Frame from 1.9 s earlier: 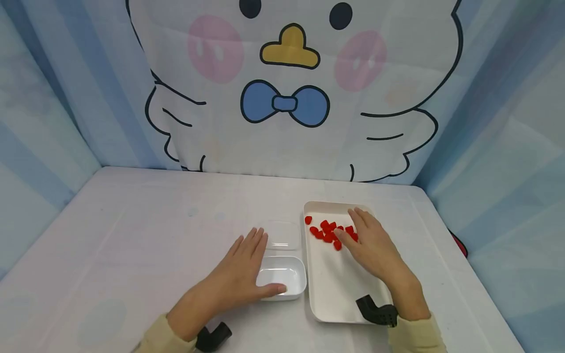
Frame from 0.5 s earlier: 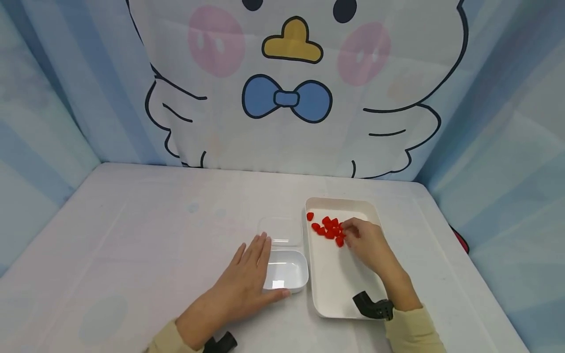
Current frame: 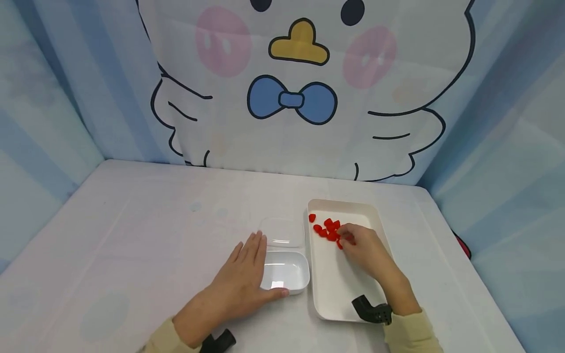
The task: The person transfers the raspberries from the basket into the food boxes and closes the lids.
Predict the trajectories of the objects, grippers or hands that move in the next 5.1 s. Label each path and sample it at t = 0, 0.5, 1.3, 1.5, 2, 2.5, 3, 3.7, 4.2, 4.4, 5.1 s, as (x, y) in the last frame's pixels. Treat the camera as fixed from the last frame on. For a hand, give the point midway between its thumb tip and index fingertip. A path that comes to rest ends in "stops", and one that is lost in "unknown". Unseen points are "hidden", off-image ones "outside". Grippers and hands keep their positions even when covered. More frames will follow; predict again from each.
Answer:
red raspberry: (340, 244) (340, 243) (341, 244) (342, 244) (341, 242) (341, 238) hidden hidden (307, 240) (301, 243) (284, 259)
right hand: (340, 237) (339, 245) (338, 246) (339, 244) (340, 241) (341, 234) (335, 229) (321, 232) (307, 240) (301, 244) (283, 259)

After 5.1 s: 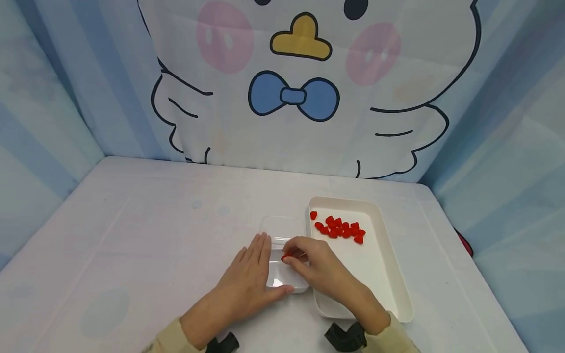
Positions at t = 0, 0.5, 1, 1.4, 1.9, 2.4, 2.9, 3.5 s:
red raspberry: (286, 257) (273, 264) stops
right hand: (284, 257) (284, 259) (298, 246) (312, 237) (331, 227) (351, 220) (362, 219) (365, 225)

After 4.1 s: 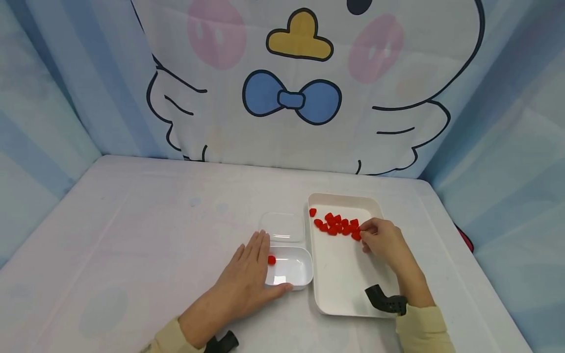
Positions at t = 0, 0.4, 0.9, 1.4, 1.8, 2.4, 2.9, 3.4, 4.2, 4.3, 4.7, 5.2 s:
red raspberry: (357, 235) (353, 235) (351, 236) (352, 241) (353, 241) (352, 238) (346, 239) (335, 240) (302, 254) (298, 256) (292, 262) (288, 270)
right hand: (361, 231) (357, 231) (354, 232) (353, 236) (354, 235) (352, 231) (345, 229) (333, 232) (304, 248) (300, 250) (293, 257) (288, 265)

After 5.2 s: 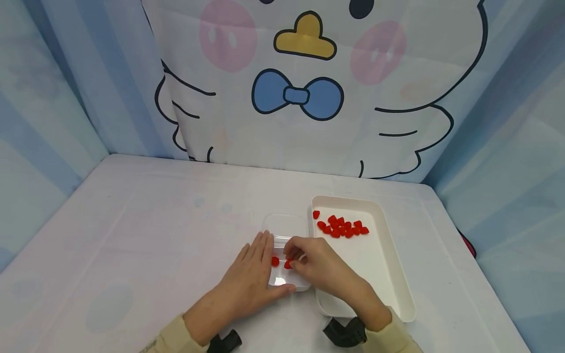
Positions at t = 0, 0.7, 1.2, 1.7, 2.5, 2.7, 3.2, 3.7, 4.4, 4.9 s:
right hand: (289, 259) (287, 259) (303, 244) (325, 234) (353, 223) (357, 221) (363, 218) (364, 220) (362, 228) (362, 228)

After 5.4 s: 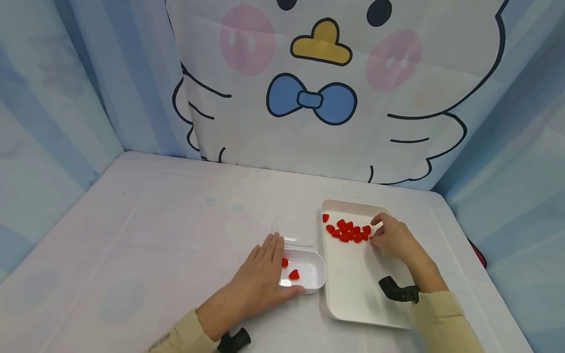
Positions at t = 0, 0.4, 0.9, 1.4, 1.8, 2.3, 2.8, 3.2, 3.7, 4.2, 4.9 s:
red raspberry: hidden hidden hidden (352, 238) (340, 241) (330, 245) (316, 249) (307, 255) (303, 261) (301, 263) (295, 263)
right hand: (372, 232) (369, 229) (360, 228) (349, 230) (341, 234) (330, 241) (318, 246) (308, 252) (304, 258) stops

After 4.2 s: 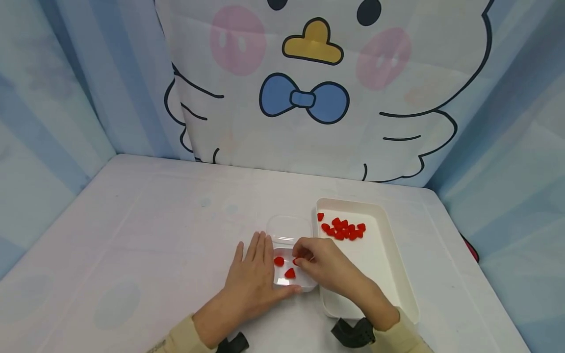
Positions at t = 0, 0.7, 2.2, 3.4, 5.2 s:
right hand: (296, 259) (299, 256) (352, 224) (366, 220) (357, 226)

